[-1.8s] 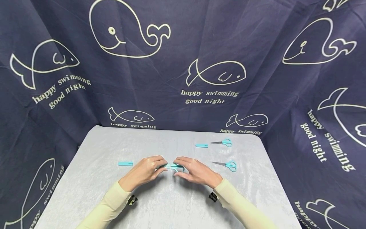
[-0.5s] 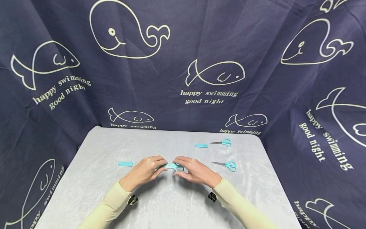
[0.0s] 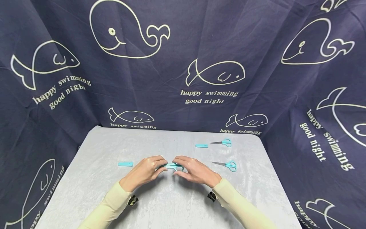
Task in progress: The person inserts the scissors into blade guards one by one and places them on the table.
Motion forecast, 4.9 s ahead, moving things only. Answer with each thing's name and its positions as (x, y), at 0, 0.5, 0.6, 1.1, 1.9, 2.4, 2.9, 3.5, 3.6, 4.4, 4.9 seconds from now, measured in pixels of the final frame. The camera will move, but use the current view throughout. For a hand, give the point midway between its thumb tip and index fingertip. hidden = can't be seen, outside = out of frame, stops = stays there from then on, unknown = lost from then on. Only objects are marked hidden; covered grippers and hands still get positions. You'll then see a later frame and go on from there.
turquoise scissors with blade guard: (171, 166) (171, 166) (170, 166) (167, 165) (160, 159) (153, 154) (148, 147) (145, 141) stops
left hand: (171, 168) (171, 169) (171, 168) (168, 166) (160, 161) (153, 156) (147, 148) (145, 141) stops
right hand: (176, 169) (175, 170) (175, 170) (172, 168) (165, 162) (159, 156) (153, 149) (151, 142) stops

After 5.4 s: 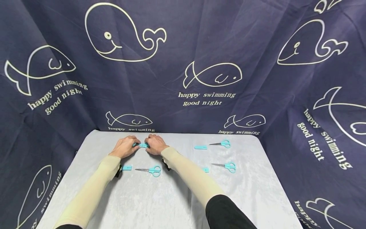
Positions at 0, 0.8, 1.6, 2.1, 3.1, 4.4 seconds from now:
left hand: (143, 146) (143, 146) (148, 153) (154, 168) (178, 182) (201, 159)
right hand: (149, 147) (153, 147) (166, 155) (184, 165) (210, 172) (225, 145)

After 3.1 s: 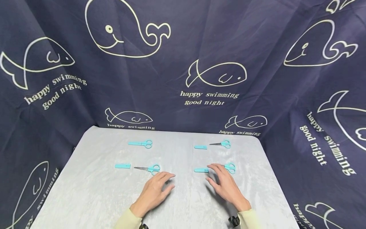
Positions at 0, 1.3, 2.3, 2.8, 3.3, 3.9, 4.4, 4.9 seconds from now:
left hand: (178, 182) (201, 160) (207, 146) (206, 144) (207, 144) (206, 147) stops
right hand: (210, 173) (226, 146) (231, 140) (229, 141) (228, 142) (228, 146) stops

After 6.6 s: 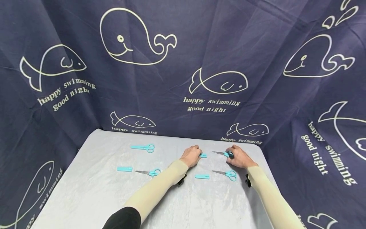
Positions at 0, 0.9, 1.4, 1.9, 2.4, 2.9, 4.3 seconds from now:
turquoise-handled scissors: (225, 154) (224, 156) (223, 158) (220, 160) (217, 163) (214, 168) (196, 182)
turquoise blade guard: (203, 156) (200, 158) (197, 160) (193, 161) (188, 164) (181, 167) (164, 177)
left hand: (205, 156) (201, 159) (199, 160) (195, 163) (189, 164) (183, 168) (166, 179)
right hand: (231, 156) (230, 159) (229, 161) (226, 163) (223, 166) (219, 171) (202, 185)

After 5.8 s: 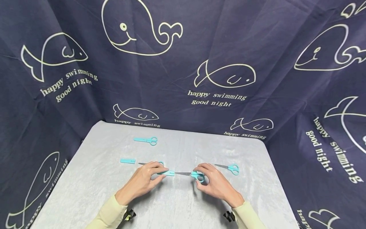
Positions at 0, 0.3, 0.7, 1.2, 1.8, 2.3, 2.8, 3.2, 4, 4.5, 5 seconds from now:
turquoise-handled scissors: (193, 174) (193, 174) (192, 176) (191, 176) (189, 177) (189, 177) (188, 176) (188, 174) (188, 172) (187, 170) (187, 163)
turquoise blade guard: (168, 173) (168, 173) (169, 174) (169, 175) (169, 175) (170, 176) (171, 176) (172, 174) (174, 171) (174, 169) (173, 162)
left hand: (169, 175) (170, 175) (171, 176) (171, 176) (171, 177) (172, 178) (174, 178) (175, 176) (177, 173) (176, 171) (176, 163)
right hand: (198, 178) (199, 179) (198, 179) (197, 180) (196, 180) (195, 180) (194, 179) (193, 178) (193, 175) (193, 173) (193, 164)

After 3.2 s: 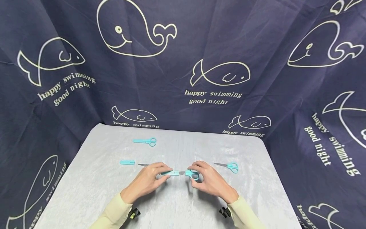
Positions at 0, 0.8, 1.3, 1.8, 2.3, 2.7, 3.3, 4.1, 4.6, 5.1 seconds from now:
turquoise-handled scissors: (187, 173) (187, 171) (186, 169) (185, 162) (186, 156) stops
turquoise blade guard: (172, 173) (173, 171) (173, 169) (172, 161) (173, 154) stops
left hand: (174, 175) (176, 173) (176, 170) (175, 163) (175, 156) stops
right hand: (193, 176) (192, 174) (192, 171) (192, 163) (192, 158) (192, 156) stops

